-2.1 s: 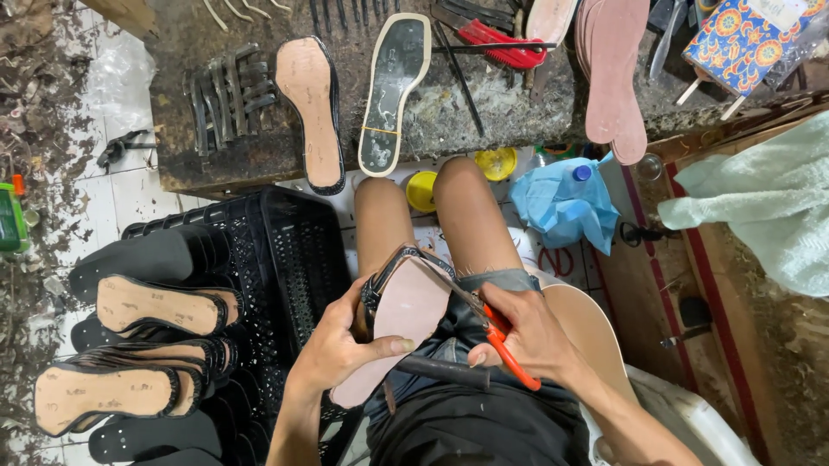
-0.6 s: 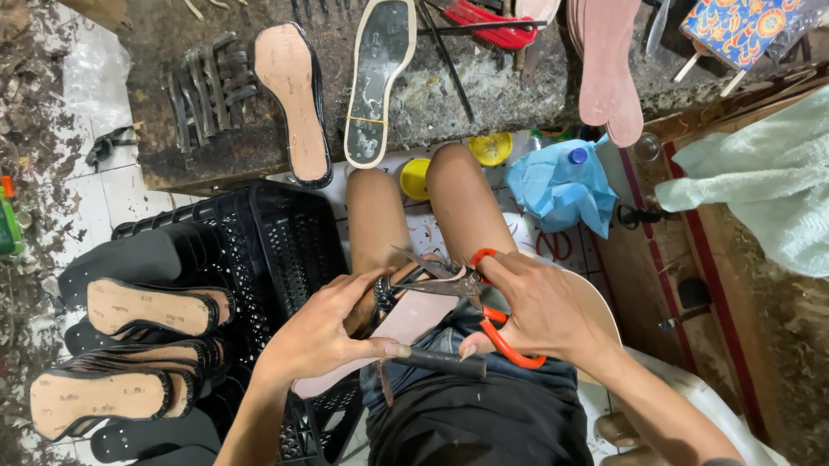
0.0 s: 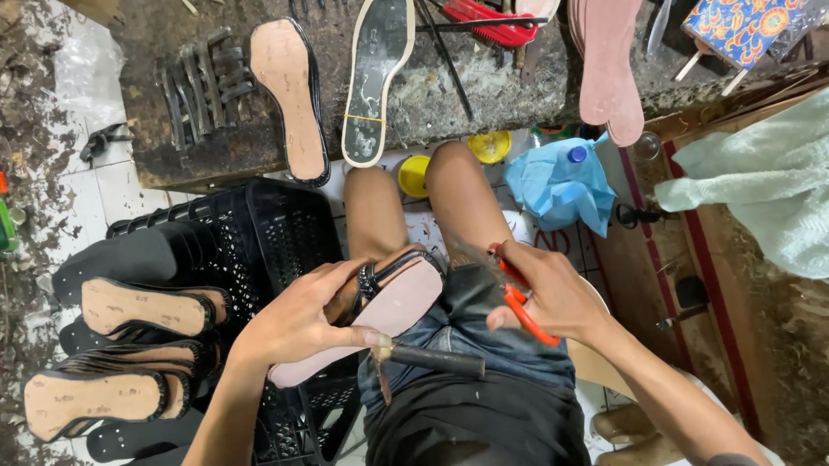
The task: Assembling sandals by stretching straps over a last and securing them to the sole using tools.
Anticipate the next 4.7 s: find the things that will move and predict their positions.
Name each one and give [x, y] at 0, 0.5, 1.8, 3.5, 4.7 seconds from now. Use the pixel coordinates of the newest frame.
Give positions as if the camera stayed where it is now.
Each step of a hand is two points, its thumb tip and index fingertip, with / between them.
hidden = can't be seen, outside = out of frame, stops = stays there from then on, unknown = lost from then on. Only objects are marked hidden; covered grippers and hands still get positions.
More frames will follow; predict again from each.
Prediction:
orange-handled scissors: [510, 285] [516, 228] [520, 134] [509, 72] [509, 72]
cobbler's hammer with black handle: [421, 357] [421, 357] [421, 357] [522, 226] [518, 236]
black strappy sandal with pink underside: [378, 315] [386, 281] [446, 243] [434, 223] [444, 215]
wooden shoe last: [345, 300] [355, 272] hidden hidden hidden
left hand: [380, 340]/[371, 264] [398, 305]/[396, 232] [451, 267]/[436, 213] [407, 248]/[421, 188] [416, 227]/[429, 182]
right hand: [482, 321]/[502, 273] [505, 240]/[516, 217] [516, 146]/[538, 126] [507, 251]/[521, 274] [509, 251]/[513, 237]

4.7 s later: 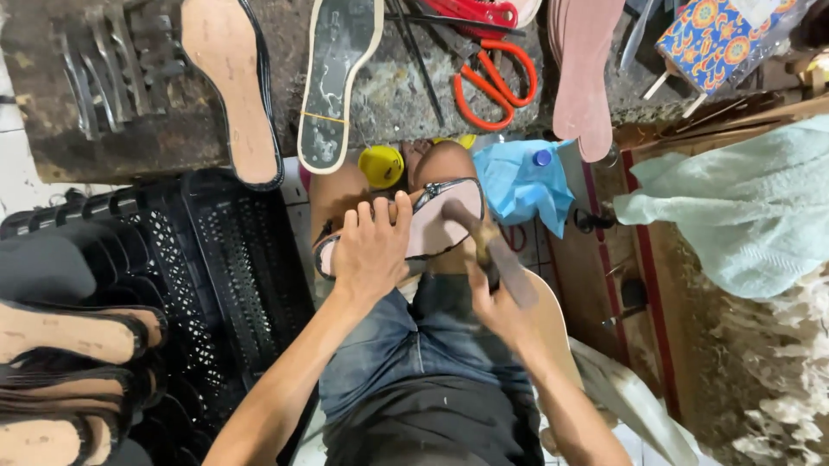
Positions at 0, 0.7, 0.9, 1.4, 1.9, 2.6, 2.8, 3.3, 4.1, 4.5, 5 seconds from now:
cobbler's hammer with black handle: [490, 252] [541, 298] [492, 333] [458, 338] [438, 291] [441, 295] [490, 295] [486, 276] [378, 254] [354, 259] [382, 263]
black strappy sandal with pink underside: [414, 230] [405, 257] [388, 243] [400, 236] [389, 221] [389, 229] [405, 241] [391, 253] [353, 233] [345, 230] [360, 240]
wooden shoe last: hidden [374, 262] hidden hidden hidden hidden [384, 261] [380, 235] [353, 220] [358, 213] [373, 220]
left hand: [384, 240]/[400, 195] [409, 282]/[383, 224] [393, 246]/[360, 224] [404, 246]/[361, 218] [396, 234]/[355, 214] [396, 239]/[356, 215] [423, 280]/[365, 223] [368, 283]/[328, 240] [349, 257]/[319, 230] [346, 260]/[319, 232] [362, 267]/[329, 240]
right hand: [482, 271]/[486, 257] [492, 294]/[531, 254] [453, 335]/[459, 312] [423, 319]/[430, 313] [410, 268]/[418, 261] [413, 274]/[421, 268] [452, 287]/[454, 264] [450, 266]/[450, 255] [336, 253]/[341, 247] [305, 266]/[313, 256] [330, 267]/[345, 257]

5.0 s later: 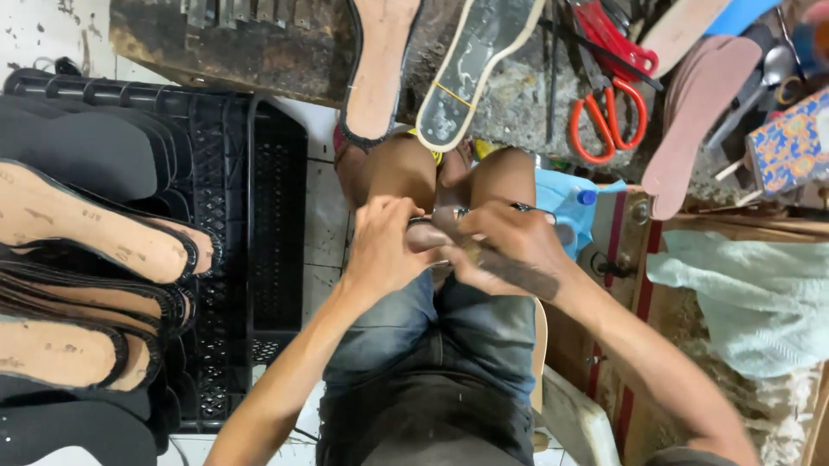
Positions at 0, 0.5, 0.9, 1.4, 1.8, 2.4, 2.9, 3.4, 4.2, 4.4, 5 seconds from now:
cobbler's hammer with black handle: [495, 263] [485, 307] [475, 300] [475, 310] [447, 313] [685, 389] [590, 255] [566, 299] [508, 305] [566, 326] [551, 346]
black strappy sandal with pink underside: [453, 230] [482, 248] [472, 244] [477, 248] [479, 249] [493, 239] [496, 238] [499, 240] [501, 244] [485, 266] [474, 263]
wooden shoe last: [474, 215] [481, 226] [474, 221] [478, 225] [483, 226] [501, 217] [508, 213] [511, 220] [511, 222] [492, 249] hidden
left hand: [446, 257]/[420, 220] [468, 263]/[473, 227] [463, 256]/[472, 233] [465, 264]/[479, 212] [471, 265]/[483, 212] [467, 221]/[486, 205] [445, 243]/[491, 209] [447, 247]/[499, 210] [471, 227]/[497, 213] [472, 299]/[482, 228] [483, 257]/[434, 233]
right hand: [455, 253]/[471, 247] [478, 323]/[467, 309] [452, 294]/[453, 299] [431, 295]/[437, 290] [431, 312]/[435, 303] [641, 370]/[594, 345] [582, 270]/[561, 303] [559, 323]/[558, 302] [497, 323]/[517, 312] [556, 324]/[563, 319] [520, 324]/[535, 313]

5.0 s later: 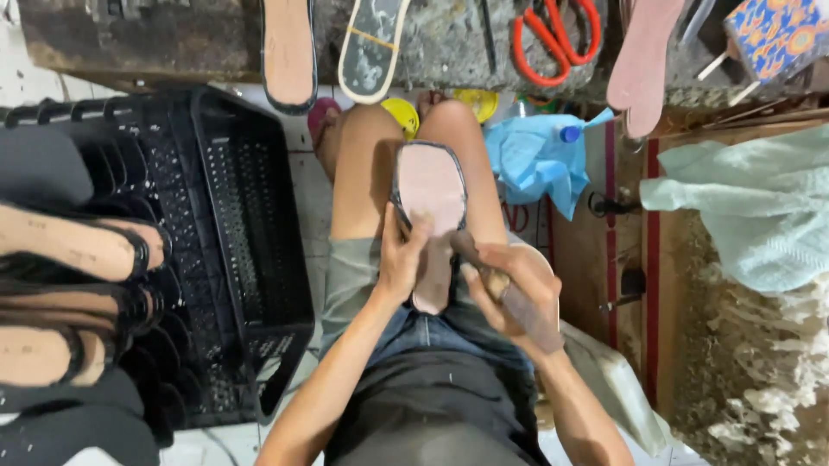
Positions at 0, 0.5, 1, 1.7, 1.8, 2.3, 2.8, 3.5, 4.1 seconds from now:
cobbler's hammer with black handle: [499, 285] [471, 251] [481, 246] [467, 211] [477, 220] [478, 272] [486, 210] [486, 183] [436, 117]
black strappy sandal with pink underside: [431, 220] [424, 199] [422, 201] [418, 202] [420, 202] [424, 203] stops
left hand: [432, 210]/[390, 198] [430, 199]/[393, 192] [431, 201]/[403, 193] [434, 196]/[391, 186] [431, 199]/[390, 186] [447, 218]/[401, 189] [453, 230]/[396, 196] [449, 220]/[399, 188] [452, 223]/[403, 188]
right hand: [465, 268]/[475, 253] [442, 235]/[457, 228] [467, 254]/[461, 224] [445, 209]/[446, 197] [452, 214]/[451, 197] [445, 269]/[451, 243] [463, 206]/[467, 185] [441, 178]/[446, 157] [396, 141]/[400, 130]

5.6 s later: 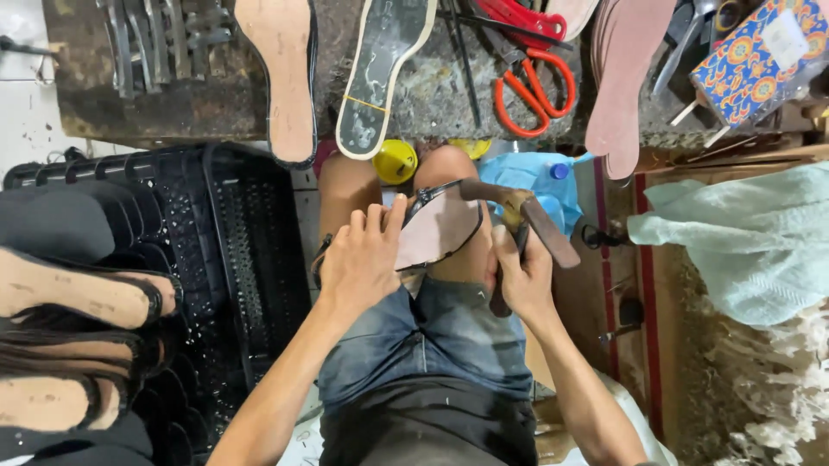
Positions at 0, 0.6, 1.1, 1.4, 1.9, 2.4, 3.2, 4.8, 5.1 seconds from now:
cobbler's hammer with black handle: [516, 223] [404, 365] stops
black strappy sandal with pink underside: [414, 236] [354, 258] [329, 274] [329, 273] [171, 222] [394, 187] [509, 104] hidden hidden
wooden shoe last: hidden [369, 275] [348, 288] [348, 284] [368, 296] [338, 273] [388, 268] [474, 249] [457, 258]
left hand: [390, 266]/[401, 195] [393, 319]/[391, 262] [383, 318]/[302, 264] [367, 309]/[287, 266] [206, 244]/[145, 228] [392, 269]/[389, 264] [463, 258]/[458, 231] [507, 231]/[498, 226] [377, 113]/[359, 101]
right hand: [497, 232]/[490, 283] [419, 350]/[420, 302] [380, 353]/[402, 298] [377, 357]/[403, 302] [413, 352]/[427, 301] [443, 307]/[445, 283] [530, 238]/[531, 217] unknown

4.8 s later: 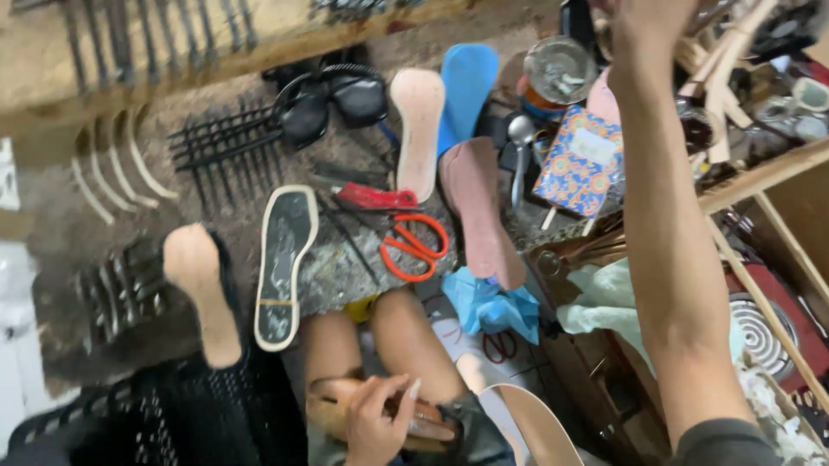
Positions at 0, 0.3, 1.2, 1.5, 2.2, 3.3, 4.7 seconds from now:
wooden shoe last: [376, 414] [350, 435] [326, 456] outside outside outside outside
black padded insole with tan underside: [203, 287] [203, 287] [188, 453] outside outside hidden outside
thin black strap strip: [347, 239] [347, 239] [347, 239] [347, 239] [347, 239] [347, 239] [337, 270]
left hand: [409, 383]/[404, 377] [256, 330]/[240, 326] outside/[130, 445] outside/[286, 451] outside outside outside

